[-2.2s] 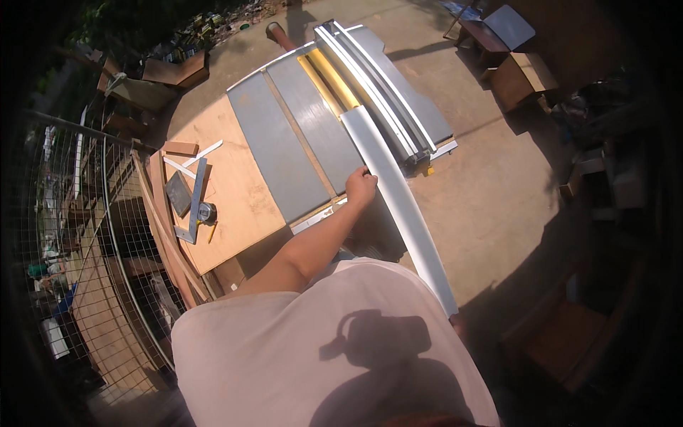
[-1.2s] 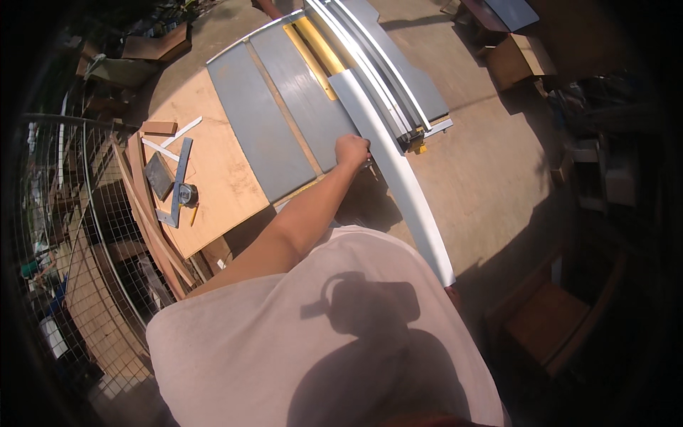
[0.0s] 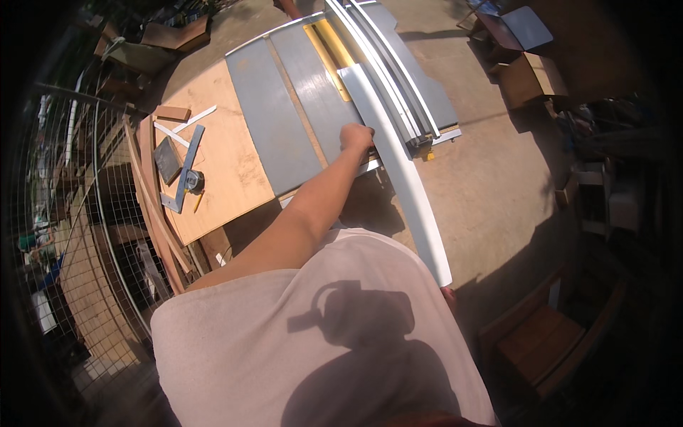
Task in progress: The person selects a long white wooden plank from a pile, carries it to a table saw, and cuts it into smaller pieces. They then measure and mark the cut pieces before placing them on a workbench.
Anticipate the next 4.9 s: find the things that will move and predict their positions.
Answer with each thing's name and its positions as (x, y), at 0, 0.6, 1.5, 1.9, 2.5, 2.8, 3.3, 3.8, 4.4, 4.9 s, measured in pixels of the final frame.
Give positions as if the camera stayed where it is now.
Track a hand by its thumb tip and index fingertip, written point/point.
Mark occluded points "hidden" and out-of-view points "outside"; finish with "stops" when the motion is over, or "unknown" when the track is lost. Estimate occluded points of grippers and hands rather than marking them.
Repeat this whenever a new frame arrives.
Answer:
long white plank: (399, 169) (398, 163) (398, 160) (394, 149) (384, 138) (384, 136) (381, 130) (378, 120) (370, 102) (369, 100)
left hand: (369, 134)/(369, 136) (365, 123)/(365, 129) (382, 152)/(378, 161) (377, 142)/(375, 148) (369, 123)/(365, 129) (380, 152)/(373, 158) (381, 151)/(376, 159) (376, 137)/(373, 143) (364, 115)/(360, 120) (379, 147)/(375, 153)
right hand: (441, 289)/(442, 288) (439, 284)/(431, 281) (436, 276)/(433, 276) (433, 269)/(431, 266) (429, 249)/(425, 247) (429, 248)/(425, 246) (425, 244)/(421, 241) (422, 230)/(418, 227) (412, 209)/(411, 206) (411, 205)/(411, 203)

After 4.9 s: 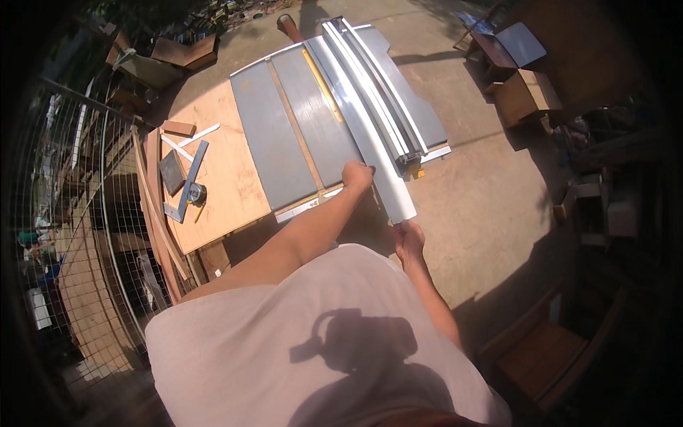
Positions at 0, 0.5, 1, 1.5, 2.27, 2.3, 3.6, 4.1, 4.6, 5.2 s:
long white plank: (363, 122) (360, 117) (354, 103) (350, 100) (346, 91) (345, 90) (336, 79) (328, 70) (327, 65) (320, 57)
left hand: (372, 167)/(368, 173) (369, 163)/(363, 168) (361, 146)/(358, 152) (353, 130)/(349, 136) (361, 151)/(356, 155) (361, 150)/(355, 154) (366, 153)/(361, 156) (360, 140)/(357, 143) (349, 128)/(349, 133) (222, 134)/(216, 139)
right hand: (404, 223)/(403, 221) (398, 216)/(396, 213) (391, 199)/(392, 198) (385, 182)/(385, 182) (382, 173)/(381, 175) (381, 172)/(380, 174) (381, 142)/(384, 140) (378, 129)/(377, 127) (374, 121)/(372, 117) (371, 111)/(367, 107)

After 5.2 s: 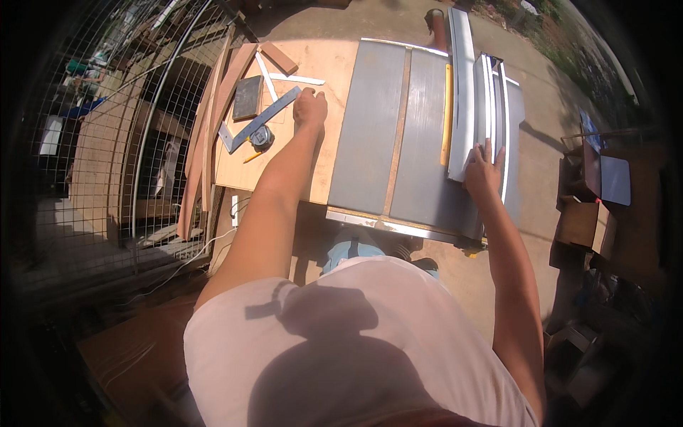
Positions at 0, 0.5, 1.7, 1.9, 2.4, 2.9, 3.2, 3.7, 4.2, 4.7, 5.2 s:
long white plank: (464, 88) (470, 103) (470, 91) (472, 92) (472, 90) (469, 83) (470, 80) (468, 75) (467, 67) (468, 54) (466, 52)
short wooden push block: (279, 58) (279, 54) (469, 202) (462, 200) (467, 191) (469, 176) (470, 169) (475, 168) (477, 144) (479, 121) (478, 117)
long thin white offcut strip: hidden hidden hidden hidden hidden hidden hidden hidden hidden (460, 63) (439, 37)
left hand: (324, 93)/(314, 92) (300, 64)/(282, 59) (439, 254)/(459, 231) (431, 239)/(440, 233) (405, 114)/(405, 115) (429, 73)/(428, 67) (428, 70)/(428, 62) (428, 70)/(427, 67) (441, 55)/(430, 48) (457, 59)/(453, 60) (439, 47)/(440, 47)
right hand: (475, 172)/(474, 165) (478, 183)/(479, 180) (460, 227)/(470, 218) (454, 227)/(468, 211) (459, 219)/(467, 205) (462, 208)/(469, 194) (466, 198)/(472, 185) (470, 198)/(475, 184) (471, 176)/(474, 165) (483, 154)/(484, 142) (485, 147)/(486, 138)

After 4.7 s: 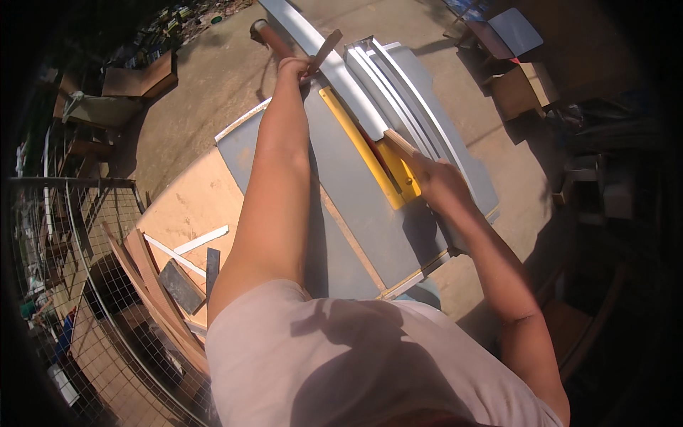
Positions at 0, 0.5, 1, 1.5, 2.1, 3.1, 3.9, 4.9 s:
long white plank: (332, 64) (329, 66) (310, 53) (314, 51) (327, 63) (343, 62) (378, 56) (348, 31)
long thin white offcut strip: (318, 59) (279, 50) (206, 138) (171, 253) (141, 296) hidden hidden hidden
left hand: (315, 62)/(311, 66) (289, 66)/(289, 64) (199, 157)/(199, 139) (175, 285)/(177, 276) (156, 357)/(151, 338) (432, 182)/(410, 162) (404, 161)/(392, 161) (420, 172)/(402, 182)
right hand: (427, 171)/(417, 153) (425, 164)/(417, 149) (425, 161)/(416, 145) (428, 154)/(420, 140) (429, 151)/(420, 136) (390, 155)/(389, 152) (426, 138)/(408, 128) (370, 18)/(371, 23)

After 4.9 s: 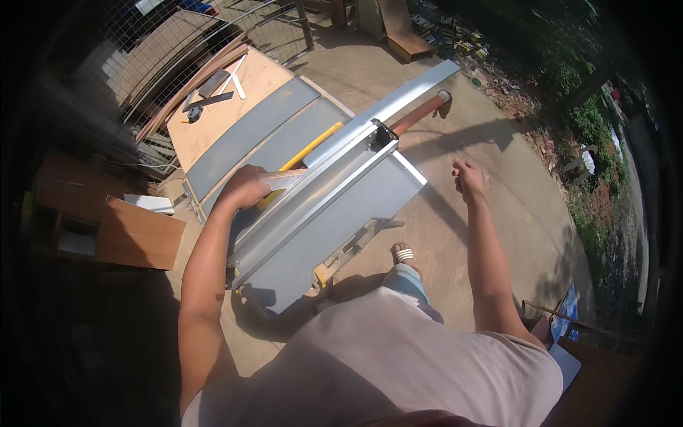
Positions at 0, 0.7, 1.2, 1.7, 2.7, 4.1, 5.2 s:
long white plank: (382, 109) (380, 122) (410, 105) (508, 84) (189, 336) (112, 314) (219, 165)
short wooden push block: (280, 179) (280, 183) (317, 148) (192, 259) outside (117, 313) (153, 113)
left hand: (265, 189)/(264, 185) (263, 195)/(260, 190) (303, 161)/(296, 156) (199, 295)/(193, 293) outside (111, 301)/(109, 300) (151, 120)/(154, 115)
right hand: (454, 158)/(453, 165) (408, 96)/(408, 101) (434, 89)/(433, 91) (524, 76)/(524, 76) (177, 411)/(189, 394) (238, 226)/(247, 218) (180, 223)/(182, 193)

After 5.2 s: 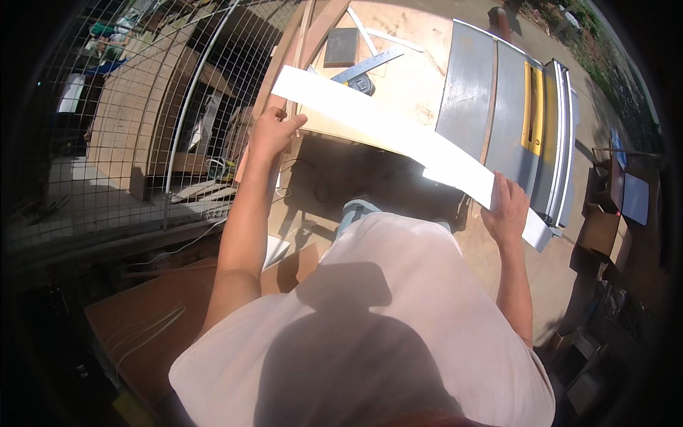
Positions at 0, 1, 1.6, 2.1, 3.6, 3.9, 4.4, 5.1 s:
long white plank: (411, 139) (409, 137) (425, 140) (425, 140) (520, 338) (526, 399) outside outside
short wooden push block: (290, 112) (252, 150) (373, 61) (426, 56) hidden hidden hidden hidden
left hand: (307, 118)/(284, 117) (264, 114)/(255, 109) (344, 7)/(351, 20) (423, 41)/(399, 31) (515, 399)/(516, 404) outside (541, 394)/(544, 394) (555, 402)/(556, 398)
right hand: (491, 211)/(498, 174) (456, 170)/(459, 136) (455, 223)/(467, 213) (432, 327)/(433, 331) (495, 415)/(503, 411) outside/(503, 421) outside outside

